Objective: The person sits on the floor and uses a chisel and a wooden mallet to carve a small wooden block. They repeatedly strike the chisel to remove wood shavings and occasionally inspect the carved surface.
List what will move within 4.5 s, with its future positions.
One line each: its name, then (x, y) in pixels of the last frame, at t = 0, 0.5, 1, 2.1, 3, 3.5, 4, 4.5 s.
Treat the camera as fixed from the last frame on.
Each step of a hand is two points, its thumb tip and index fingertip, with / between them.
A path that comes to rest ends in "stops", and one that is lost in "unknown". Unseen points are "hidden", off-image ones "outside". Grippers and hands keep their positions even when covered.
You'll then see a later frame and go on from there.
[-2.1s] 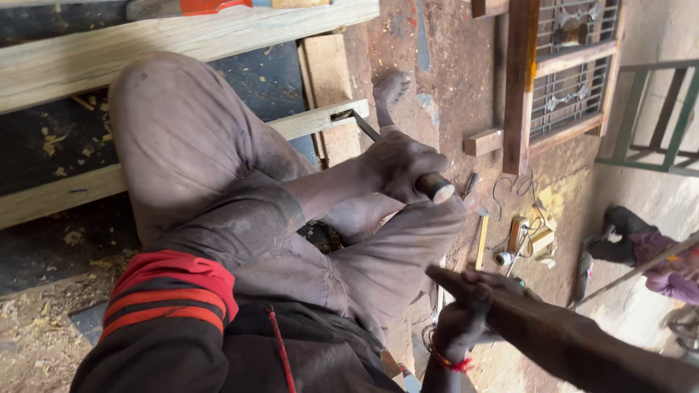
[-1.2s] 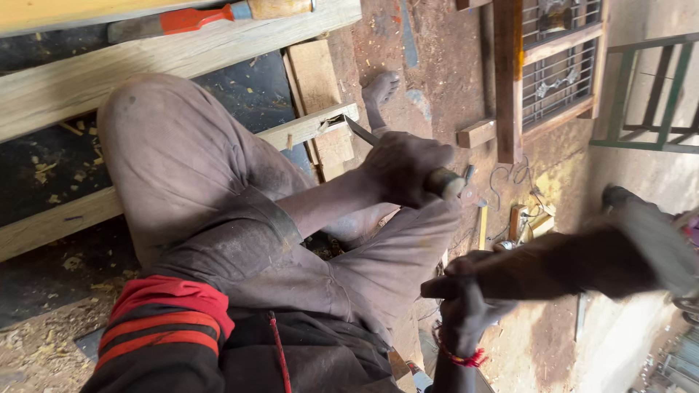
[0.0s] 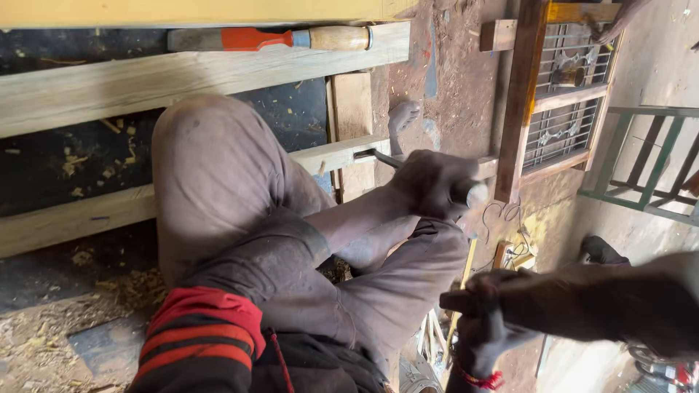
wooden mallet: (590, 303) (559, 211) (615, 282) (441, 268) (432, 281) (440, 315) (448, 316) (448, 308)
narrow chisel with dark wooden handle: (426, 177) (430, 144) (438, 145) (462, 97) outside outside outside outside
pale wooden strip with mortise slot: (317, 159) (317, 159) (317, 159) (317, 159) (317, 159) (317, 159) (330, 132) (309, 90)
left hand: (469, 199)/(466, 184) (490, 155)/(470, 150) (499, 158)/(474, 152) (441, 130)/(430, 112) (461, 318)/(469, 301) (440, 341)/(456, 320) (223, 202)/(236, 171) (119, 144)/(111, 106)
right hand: (490, 283)/(503, 282) (490, 265)/(494, 267) (521, 272)/(540, 260) (410, 289)/(414, 288) (388, 311)/(383, 303) (417, 330)/(419, 313) (422, 331)/(427, 314) (423, 322)/(430, 305)

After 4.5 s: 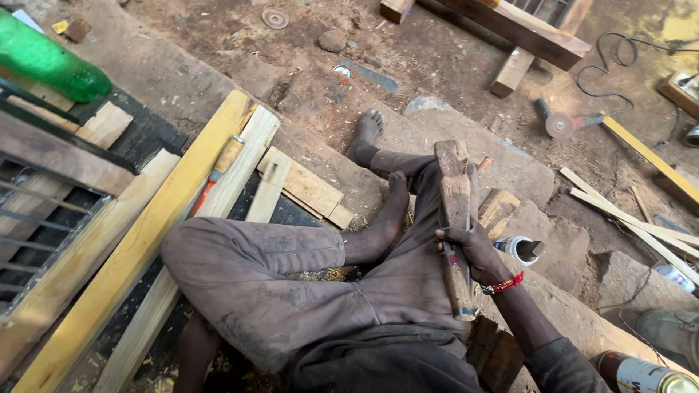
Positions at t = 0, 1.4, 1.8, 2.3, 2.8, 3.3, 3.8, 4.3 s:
wooden mallet: (455, 202) (439, 201) (446, 194) (446, 201) (441, 196) (443, 193) (446, 191) (448, 187)
narrow chisel with dark wooden handle: (454, 269) (440, 262) (431, 262) (264, 167) (250, 216) stops
wide orange chisel: (210, 186) (210, 186) (210, 186) (210, 186) (209, 207) (197, 183) (222, 167) (229, 169)
pale wooden strip with mortise slot: (263, 203) (287, 212) (274, 225) stops
left hand: (222, 317)/(210, 305) (289, 227)/(280, 211) (445, 258)/(421, 273) (274, 185)/(272, 185) (226, 198)/(215, 183) (208, 153)/(181, 143) (239, 151)/(236, 159) (228, 151)/(237, 163)
right hand: (443, 231)/(448, 214) (431, 231)/(435, 217) (431, 228)/(434, 228) (434, 228)/(436, 223) (432, 226)/(435, 220) (435, 223)/(437, 219) (438, 220)/(440, 216) (441, 218)/(445, 212)

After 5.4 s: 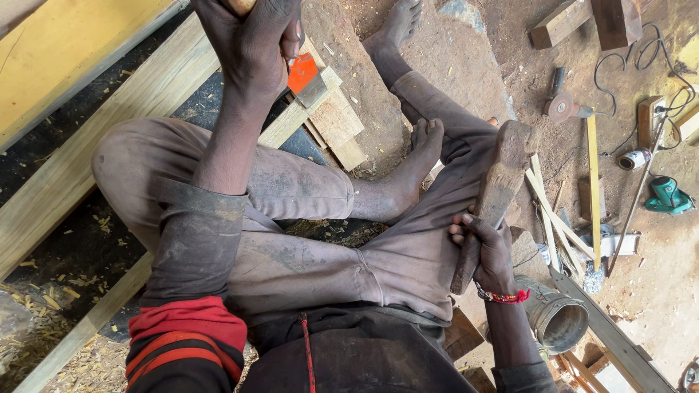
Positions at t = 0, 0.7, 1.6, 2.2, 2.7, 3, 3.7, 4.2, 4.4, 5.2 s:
wooden mallet: (499, 191) (500, 188) (575, 77) outside outside (448, 78) (481, 187) (489, 172) (489, 176) (490, 162)
wide orange chisel: (284, 46) (289, 50) (325, 77) (325, 101) (354, 106) (348, 99) (345, 133) (373, 99) (317, 138) (377, 21)
left hand: outside/(270, 7) (323, 11)/(308, 16) (386, 66)/(365, 48) (384, 84)/(381, 46) (400, 89)/(389, 75) (390, 88)/(380, 80) (383, 124)/(350, 115) (379, 116)/(348, 113) (411, 156)/(383, 109) outside
right hand: (469, 217)/(473, 209) (466, 218)/(472, 209) (517, 177)/(546, 140) (575, 208)/(571, 197) (494, 188)/(515, 164) (451, 184)/(495, 143) (447, 223)/(472, 207) (452, 210)/(471, 195) (460, 216)/(478, 194) (459, 207)/(474, 198)

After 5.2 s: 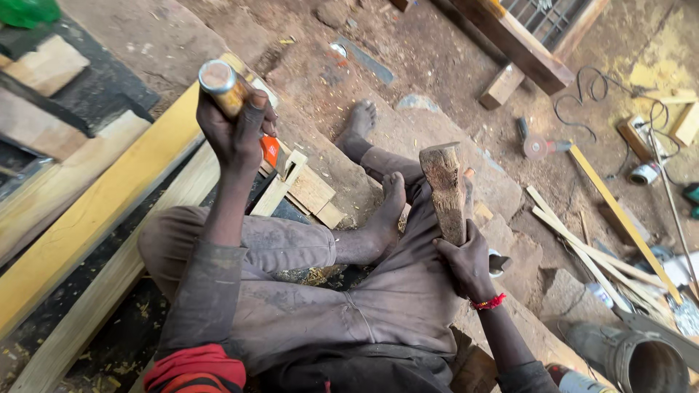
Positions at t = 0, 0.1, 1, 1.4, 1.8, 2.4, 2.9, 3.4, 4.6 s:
wooden mallet: (447, 196) (446, 198) (446, 201) (449, 197) (526, 116) (317, 113) (291, 139) (455, 185) (460, 219)
wide orange chisel: (247, 118) (258, 125) (241, 137) (254, 142) (268, 139) (275, 148) (260, 168) (162, 135) (213, 164)
left hand: (259, 93)/(246, 91) (275, 105)/(261, 106) (258, 134)/(249, 136) (277, 140)/(265, 138) (302, 139)/(287, 139) (289, 130)/(289, 127) (291, 145)/(281, 132) (177, 125)/(167, 117) (228, 187)/(223, 177)
right hand: (437, 241)/(450, 230) (436, 242)/(448, 232) (434, 243)/(447, 236) (436, 240)/(451, 231) (428, 140)/(440, 125) (346, 176)/(362, 126) (344, 184)/(351, 150) (436, 229)/(464, 216) (443, 255)/(465, 241)

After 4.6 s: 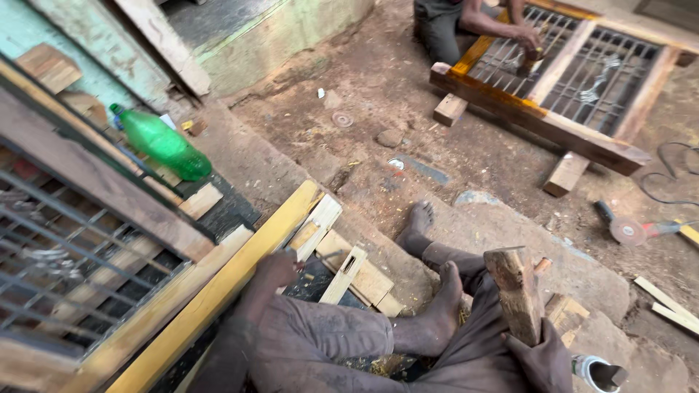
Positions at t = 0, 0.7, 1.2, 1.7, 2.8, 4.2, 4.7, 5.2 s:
wooden mallet: (518, 297) (528, 304) (525, 305) (518, 290) (516, 289) (375, 223) (366, 228) (369, 228)
narrow chisel with dark wooden handle: (282, 273) (234, 240) (342, 236) (330, 233) (326, 239) (343, 245) (345, 246) (338, 250)
left hand: (297, 272)/(294, 264) (213, 237)/(205, 208) (352, 235)/(338, 221) (344, 230)/(340, 228) (346, 229)/(341, 238) (358, 234)/(354, 230) (360, 237)/(359, 236) (354, 240)/(353, 232)
right hand: (505, 337)/(530, 322) (511, 340)/(536, 329) (513, 342)/(541, 331) (506, 328)/(528, 320) (504, 327)/(526, 319) (404, 267)/(411, 235) (398, 269)/(405, 240) (400, 267)/(409, 235)

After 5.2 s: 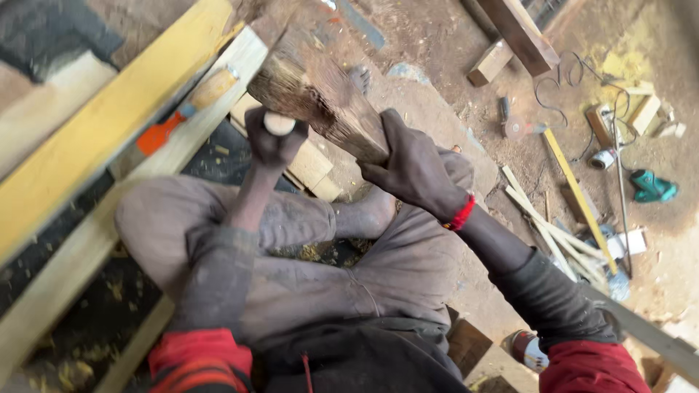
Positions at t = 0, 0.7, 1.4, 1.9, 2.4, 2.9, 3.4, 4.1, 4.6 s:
wooden mallet: (328, 104) (475, 201) (471, 199) (621, 127) (368, 48) (474, 54) (525, 70) (337, 84) (370, 132)
narrow chisel with dark wooden handle: (280, 129) (242, 111) (246, 106) (244, 98) (260, 106) (282, 105) (277, 110) (274, 128) (284, 125)
left hand: (305, 118)/(304, 105) (268, 93)/(254, 95) (264, 79)/(255, 90) (252, 65)/(240, 81) (287, 87)/(278, 101) (317, 98)/(300, 110) (309, 103)/(294, 112) (307, 118)/(292, 122) (315, 119)/(303, 113)
right hand: (362, 164)/(381, 125) (447, 233)/(463, 229) (445, 230)/(461, 228) (577, 142)/(546, 131) (353, 113)/(369, 31) (419, 129)/(435, 114) (425, 152)/(441, 148) (374, 165)/(390, 125) (387, 196)/(406, 145)

